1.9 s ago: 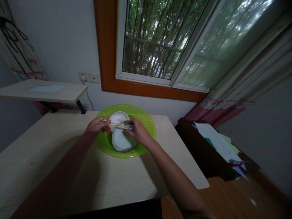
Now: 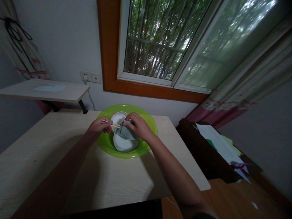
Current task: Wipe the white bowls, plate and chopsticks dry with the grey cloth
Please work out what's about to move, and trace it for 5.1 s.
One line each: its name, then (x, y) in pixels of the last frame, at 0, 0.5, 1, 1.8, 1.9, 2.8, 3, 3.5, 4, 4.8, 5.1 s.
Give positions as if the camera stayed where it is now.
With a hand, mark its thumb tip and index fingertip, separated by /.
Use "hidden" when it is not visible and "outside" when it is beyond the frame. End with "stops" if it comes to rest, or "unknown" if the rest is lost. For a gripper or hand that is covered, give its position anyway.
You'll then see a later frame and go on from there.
pair of wooden chopsticks: (118, 126) (117, 125) (120, 126) (121, 127) (121, 127) (122, 129) (122, 129) (120, 128) (118, 126) (118, 127) (121, 133)
left hand: (114, 122)/(110, 126) (112, 121)/(109, 125) (116, 126)/(114, 123) (117, 128)/(114, 129) (117, 128)/(114, 130) (117, 129)/(115, 130) (118, 129)/(116, 130) (115, 127)/(114, 128) (114, 124)/(110, 126) (113, 122)/(109, 125) (118, 132)/(115, 133)
right hand: (124, 124)/(126, 122) (121, 129)/(122, 127) (124, 130)/(122, 127) (125, 129)/(125, 128) (125, 129)/(125, 129) (128, 132)/(127, 130) (127, 133)/(127, 131) (124, 131)/(125, 129) (125, 130)/(125, 128) (124, 132)/(124, 131) (121, 135)/(121, 133)

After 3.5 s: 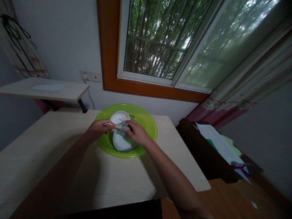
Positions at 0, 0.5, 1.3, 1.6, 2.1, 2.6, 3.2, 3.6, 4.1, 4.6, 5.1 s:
grey cloth: (124, 130) (124, 130) (124, 133) (123, 135) (123, 134) (123, 135) (123, 138) stops
left hand: (115, 126)/(114, 128) (113, 123)/(110, 125) (112, 121)/(108, 124) (118, 131)/(114, 133) (112, 120)/(109, 123) (118, 132)/(115, 133) (116, 124)/(113, 128) (113, 122)/(110, 126) (115, 125)/(111, 128) (112, 124)/(109, 127) (112, 118)/(111, 120)
right hand: (124, 131)/(125, 128) (124, 129)/(124, 127) (123, 131)/(123, 130) (121, 134)/(121, 133) (123, 132)/(122, 131) (121, 135)/(121, 133) (121, 135)/(121, 133) (121, 135)/(122, 134) (122, 137)/(122, 135) stops

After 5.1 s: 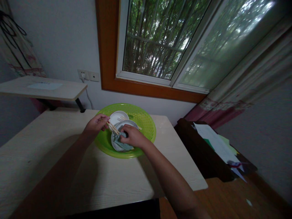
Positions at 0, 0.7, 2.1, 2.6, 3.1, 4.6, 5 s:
pair of wooden chopsticks: (116, 131) (116, 131) (110, 126) (107, 124) (109, 125) (118, 132) (118, 133)
left hand: (111, 118)/(109, 120) (109, 121)/(106, 125) (105, 116)/(104, 118) (102, 116)/(102, 118) (105, 116)/(104, 119) (115, 128)/(115, 126) (114, 125)/(113, 124)

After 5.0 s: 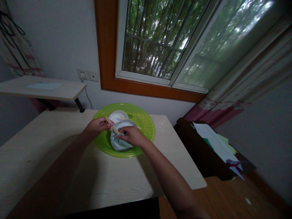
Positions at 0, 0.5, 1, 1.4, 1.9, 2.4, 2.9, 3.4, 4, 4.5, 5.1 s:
pair of wooden chopsticks: (117, 133) (123, 123) (133, 117) (133, 117) (123, 117) (117, 125) (117, 128) (118, 130) (107, 124) (113, 127) (112, 126)
grey cloth: (122, 139) (121, 136) (126, 124) (127, 124) (134, 120) (141, 118) (118, 131) (118, 132) (120, 135) stops
left hand: (114, 125)/(113, 123) (116, 125)/(116, 124) (116, 127)/(116, 128) (118, 130)/(117, 129) (110, 121)/(107, 121) (104, 115)/(100, 117) (112, 123)/(109, 124) (115, 127)/(113, 127) (99, 112)/(95, 117) (109, 119)/(105, 120) (109, 119)/(105, 119)
right hand: (118, 138)/(119, 136) (121, 128)/(122, 127) (133, 117)/(134, 117) (133, 117)/(135, 117) (143, 114)/(144, 114) (151, 114)/(151, 115) (120, 129)/(118, 129) (119, 133)/(119, 129) stops

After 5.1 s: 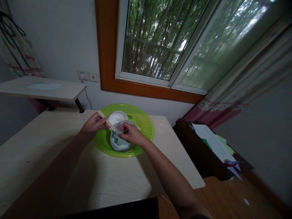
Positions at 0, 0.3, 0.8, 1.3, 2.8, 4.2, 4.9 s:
pair of wooden chopsticks: (112, 127) (117, 127) (120, 123) (113, 118) (109, 121) (100, 109) (108, 129)
grey cloth: (120, 136) (122, 134) (125, 132) (131, 134) (140, 132) hidden hidden
left hand: (109, 119)/(105, 120) (117, 120)/(113, 120) (119, 116)/(115, 116) (107, 107)/(102, 109) (105, 111)/(101, 111) (89, 96)/(90, 94) (106, 114)/(108, 113)
right hand: (119, 136)/(120, 131) (121, 133)/(123, 128) (122, 128)/(125, 124) (130, 134)/(130, 130) (139, 131)/(139, 128) (131, 128)/(131, 124) (136, 124)/(132, 122)

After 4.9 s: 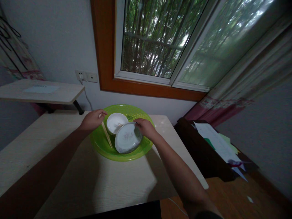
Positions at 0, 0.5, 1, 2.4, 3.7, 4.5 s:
pair of wooden chopsticks: (107, 134) (109, 141) stops
white patterned plate: (129, 137) (132, 139) (130, 137) (131, 138) (141, 111) (126, 118)
stack of white bowls: (117, 123) (117, 125) (117, 124) (116, 123) hidden (117, 137)
green plastic basin: (123, 133) (123, 133) (123, 133) (123, 133) (123, 133) (117, 141)
left hand: (105, 116)/(107, 115) (114, 117)/(113, 117) (110, 119)/(110, 121) (111, 115)/(109, 117) unknown
right hand: (137, 125)/(132, 124) (137, 125)/(134, 124) (134, 124)/(132, 123) (134, 125)/(133, 124) (152, 109)/(149, 108) (134, 111)/(131, 108)

